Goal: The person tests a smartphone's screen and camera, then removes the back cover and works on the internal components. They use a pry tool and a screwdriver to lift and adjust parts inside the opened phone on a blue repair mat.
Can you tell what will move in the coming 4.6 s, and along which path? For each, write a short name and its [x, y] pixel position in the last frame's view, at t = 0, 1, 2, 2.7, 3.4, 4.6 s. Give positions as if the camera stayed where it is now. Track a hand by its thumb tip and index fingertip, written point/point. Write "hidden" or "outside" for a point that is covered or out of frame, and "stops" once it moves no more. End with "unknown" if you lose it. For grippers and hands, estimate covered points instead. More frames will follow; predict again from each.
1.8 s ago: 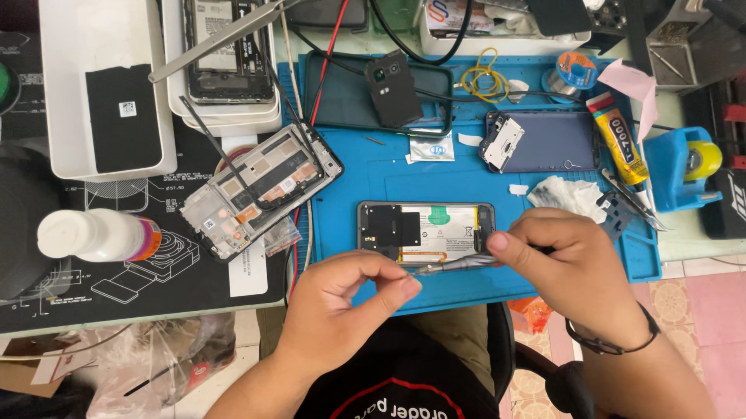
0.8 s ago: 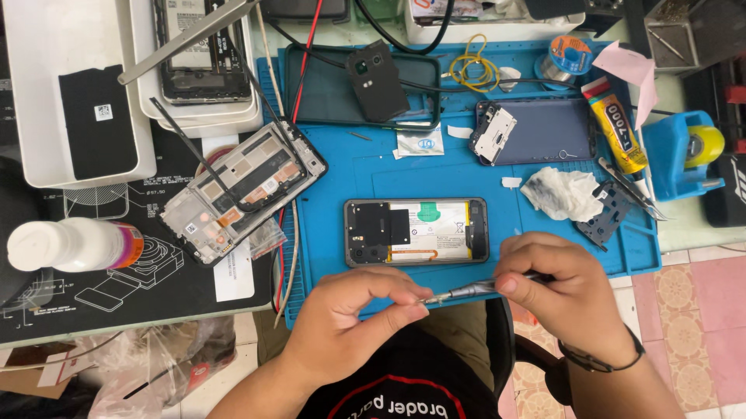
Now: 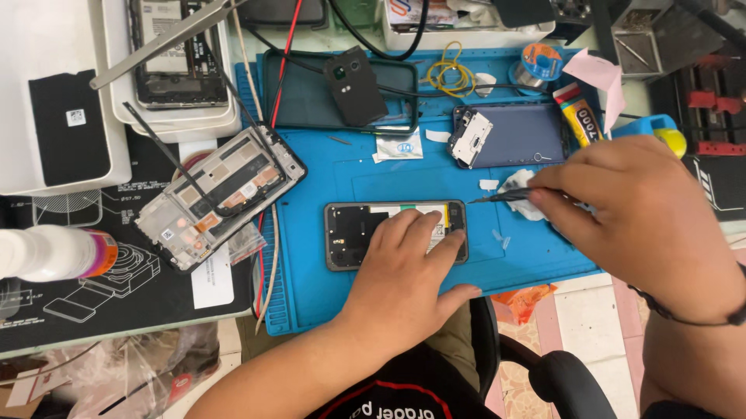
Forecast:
silver precision screwdriver: [527, 193] [493, 189] [504, 190] [530, 246] [494, 255] [515, 211]
left hand: [474, 298]/[460, 237] [464, 307]/[454, 235] [475, 313]/[465, 236] [455, 263]/[453, 251] [442, 265]/[438, 237] [465, 320]/[451, 247]
right hand: [538, 200]/[543, 187] [494, 187]/[493, 163] [503, 204]/[521, 178] [541, 265]/[547, 237] [506, 255]/[500, 254] [525, 227]/[524, 209]

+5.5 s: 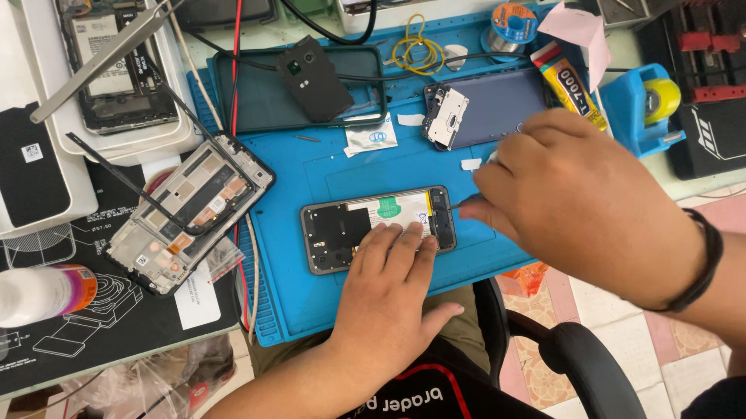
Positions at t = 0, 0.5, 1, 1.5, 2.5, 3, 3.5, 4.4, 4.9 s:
silver precision screwdriver: [472, 200] [464, 207] [475, 198] [519, 215] [504, 274] [545, 242] [508, 214] [481, 213] [464, 221]
left hand: [453, 313]/[430, 241] [454, 314]/[429, 243] [457, 314]/[430, 242] [435, 265]/[416, 235] [439, 312]/[435, 296] [455, 312]/[437, 242] [467, 339]/[458, 272] [467, 349]/[461, 279] [465, 353]/[457, 284]
right hand: [472, 214]/[499, 187] [470, 210]/[500, 188] [480, 212]/[489, 190] [520, 237]/[517, 207] [512, 286]/[512, 262] [566, 254]/[573, 226] [507, 228]/[523, 211] [481, 229]/[514, 209] [480, 230]/[506, 210]

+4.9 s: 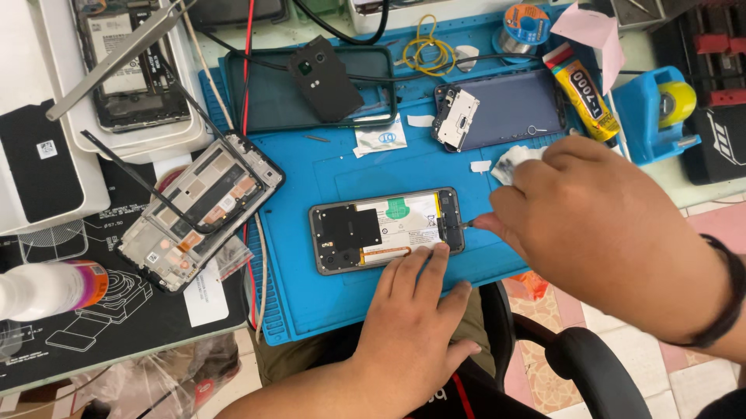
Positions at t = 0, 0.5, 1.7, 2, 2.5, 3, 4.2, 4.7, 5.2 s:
silver precision screwdriver: [473, 223] [472, 223] [458, 282] [390, 291] [340, 337] [320, 335] [350, 315] [419, 284] [484, 268]
black cover plate with camera lenses: [323, 79] [323, 79] [323, 79] [323, 79] [308, 37] [224, 55] [140, 112] stops
left hand: [472, 355]/[465, 286] [471, 356]/[464, 289] [403, 310]/[401, 288] [313, 313]/[315, 295] [324, 333]/[319, 324] [313, 340]/[326, 326] [301, 321]/[303, 309] [355, 305]/[356, 288] [352, 314]/[333, 280]
right hand: [490, 233]/[517, 212] [489, 232]/[516, 220] [480, 300]/[466, 266] [392, 127]/[387, 90] [296, 3]/outside [235, 37]/outside [263, 76]/[263, 67] [446, 288]/[433, 278] [502, 277]/[496, 252]

